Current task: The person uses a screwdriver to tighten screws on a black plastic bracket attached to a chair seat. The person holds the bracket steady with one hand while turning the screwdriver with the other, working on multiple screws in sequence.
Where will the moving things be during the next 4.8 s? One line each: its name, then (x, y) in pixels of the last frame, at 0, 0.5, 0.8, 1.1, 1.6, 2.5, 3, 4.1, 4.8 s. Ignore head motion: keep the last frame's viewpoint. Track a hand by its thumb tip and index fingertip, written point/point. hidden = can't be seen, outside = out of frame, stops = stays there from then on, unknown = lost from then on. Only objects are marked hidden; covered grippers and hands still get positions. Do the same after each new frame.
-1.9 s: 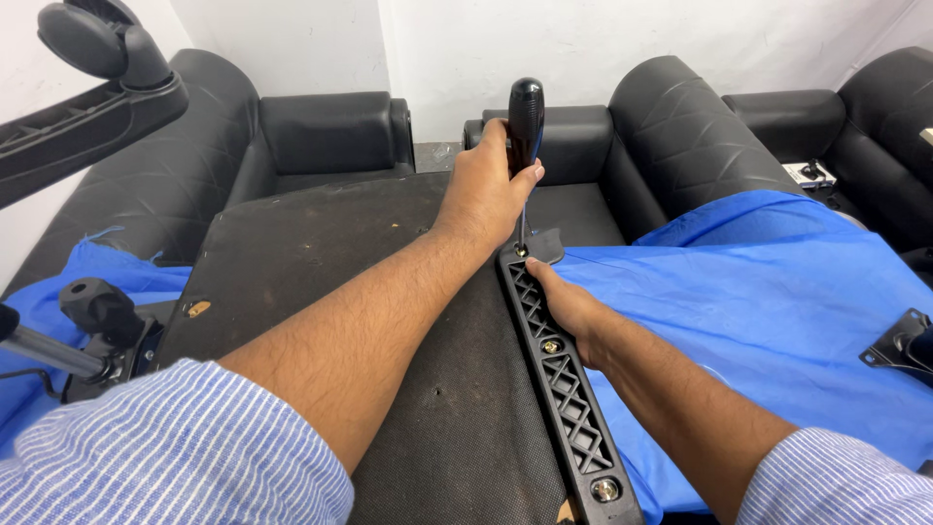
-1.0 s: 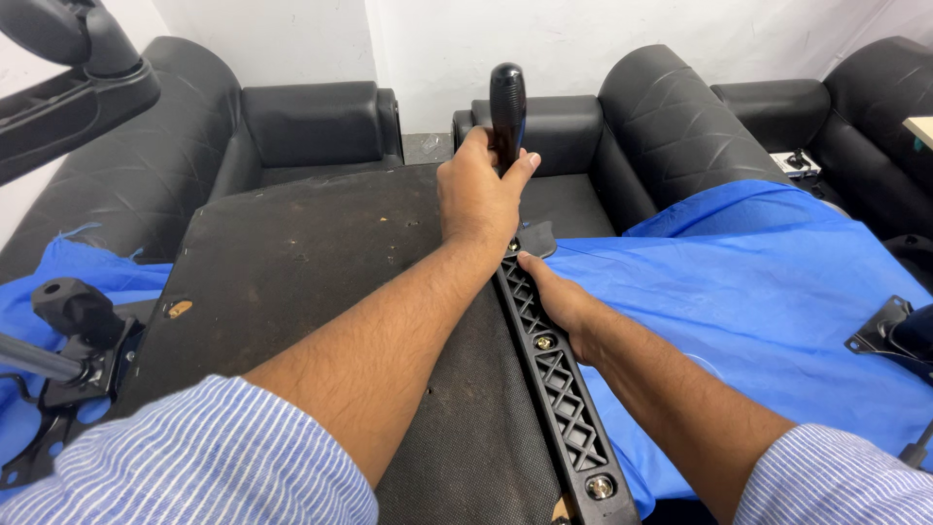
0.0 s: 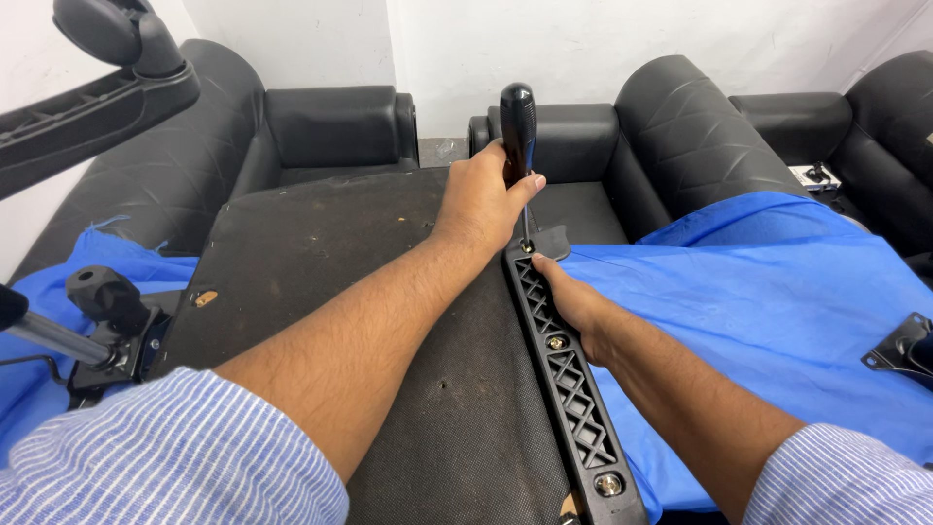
black-handled screwdriver: (519, 147) (529, 148) (521, 147) (533, 144) (518, 156) (474, 262) (485, 264) (499, 250) (500, 244)
left hand: (540, 180)/(523, 171) (539, 182)/(528, 150) (542, 176)/(521, 167) (547, 179)/(528, 170) (525, 181)/(516, 155) (500, 287)/(491, 262) (518, 294)/(502, 270) (541, 279)/(519, 262) (523, 284)/(510, 253)
right hand: (539, 261)/(515, 303) (538, 258)/(514, 303) (538, 258)/(513, 301) (536, 264)/(513, 305) (534, 264)/(511, 309) (556, 347)/(539, 369) (554, 345)/(536, 363) (549, 333)/(528, 352) (553, 340)/(532, 361)

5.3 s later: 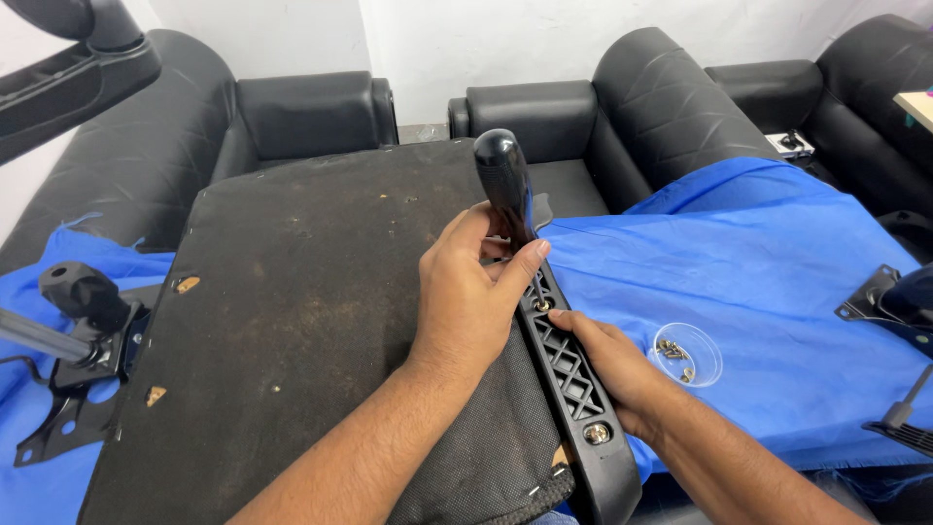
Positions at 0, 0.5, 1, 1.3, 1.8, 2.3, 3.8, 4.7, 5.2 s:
black-handled screwdriver: (510, 197) (551, 219) (527, 226) (523, 229) (523, 234) (531, 225) (522, 206) (528, 208) (537, 203)
left hand: (542, 242)/(519, 215) (556, 263)/(547, 226) (556, 252)/(537, 235) (553, 252)/(536, 239) (555, 255)/(538, 242) (556, 255)/(544, 238) (533, 256)/(516, 211) (546, 254)/(524, 221) (545, 251)/(529, 217)
right hand: (556, 316)/(537, 337) (555, 315)/(532, 342) (554, 317)/(528, 350) (573, 313)/(532, 361) (567, 315)/(531, 353) (568, 313)/(532, 362) (560, 310)/(523, 350) stops

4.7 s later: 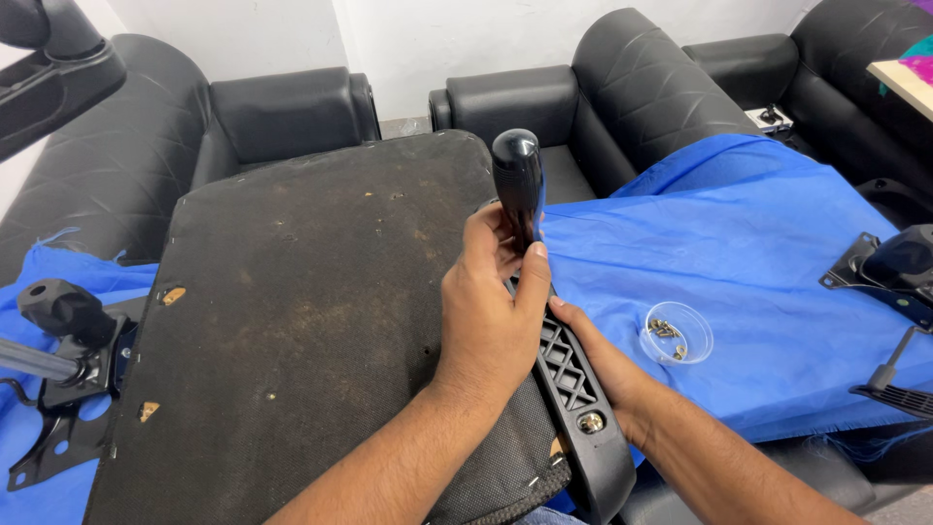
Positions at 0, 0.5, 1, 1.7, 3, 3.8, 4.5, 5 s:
black-handled screwdriver: (522, 200) (531, 194) (521, 197) (505, 200) (518, 183) (512, 201) (526, 184) (535, 185)
left hand: (543, 245)/(519, 213) (542, 243)/(524, 209) (550, 236)/(525, 218) (543, 241)/(514, 215) (533, 234)/(517, 209) (529, 251)/(509, 209) (546, 231)/(521, 192) (556, 230)/(533, 201)

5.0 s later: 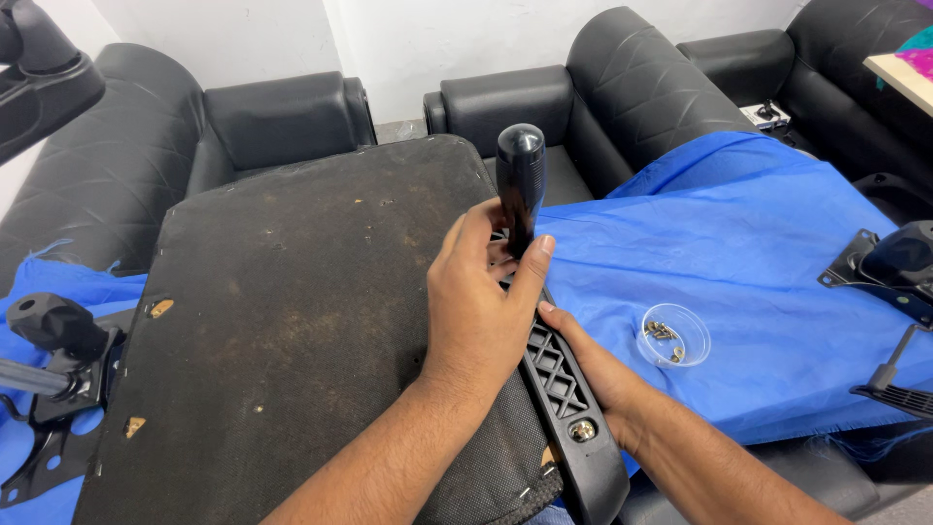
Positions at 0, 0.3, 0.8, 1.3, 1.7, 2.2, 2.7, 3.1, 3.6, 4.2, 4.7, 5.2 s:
black-handled screwdriver: (520, 195) (514, 197) (494, 198) (494, 213) (494, 210) (493, 216) (502, 204) (500, 209) (531, 206) (505, 222) (507, 216) (486, 215)
left hand: (543, 241)/(520, 212) (540, 239)/(519, 214) (516, 246)/(502, 212) (526, 249)/(506, 226) (517, 253)/(501, 217) (529, 247)/(510, 231) (524, 248)/(509, 220) (529, 246)/(512, 229) (533, 253)/(516, 215) (540, 258)/(521, 241) (531, 261)/(513, 231) (526, 254)/(504, 239)

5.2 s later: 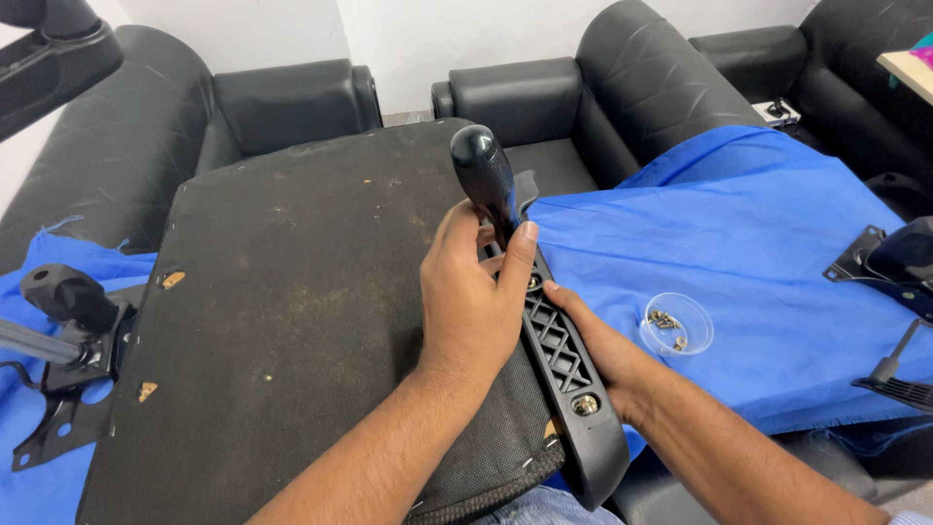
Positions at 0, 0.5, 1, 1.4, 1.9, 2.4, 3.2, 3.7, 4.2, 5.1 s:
black-handled screwdriver: (493, 191) (520, 182) (533, 182) (491, 186) (479, 186) (482, 186) (492, 171) (522, 177) (520, 164) (537, 169)
left hand: (531, 229)/(510, 215) (537, 225)/(516, 190) (552, 226)/(531, 205) (517, 232)/(500, 201) (515, 226)/(500, 217) (522, 227)/(500, 208) (525, 215)/(508, 195) (541, 227)/(528, 193) (547, 216)/(523, 191) (554, 218)/(535, 194)

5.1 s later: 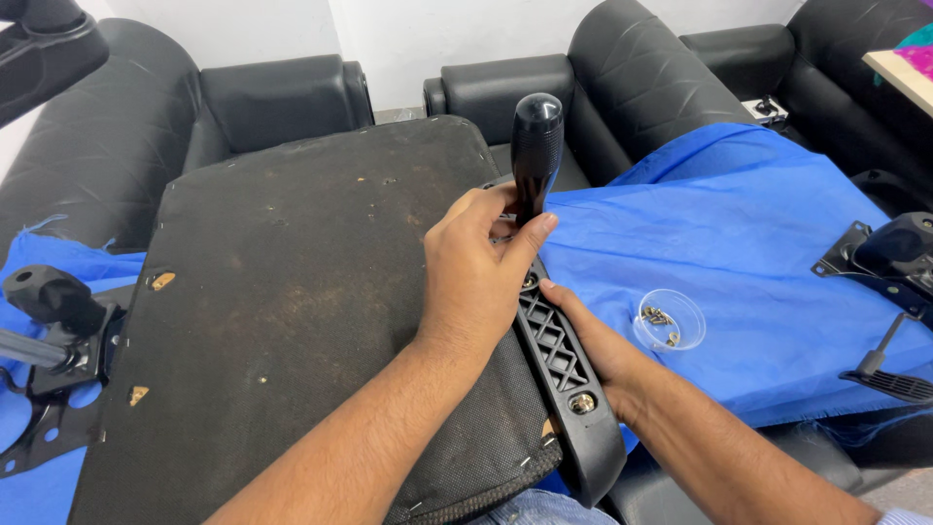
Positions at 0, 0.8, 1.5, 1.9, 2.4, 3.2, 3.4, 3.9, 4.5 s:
black-handled screwdriver: (534, 168) (523, 169) (529, 171) (545, 170) (517, 182) (518, 181) (511, 173) (497, 161) (532, 159)
left hand: (550, 217)/(531, 192) (552, 216)/(527, 197) (549, 219)/(533, 199) (558, 223)/(541, 198) (545, 224)/(527, 208) (543, 234)/(525, 217) (537, 225)/(523, 206) (538, 212)/(517, 202) (551, 216)/(537, 190)

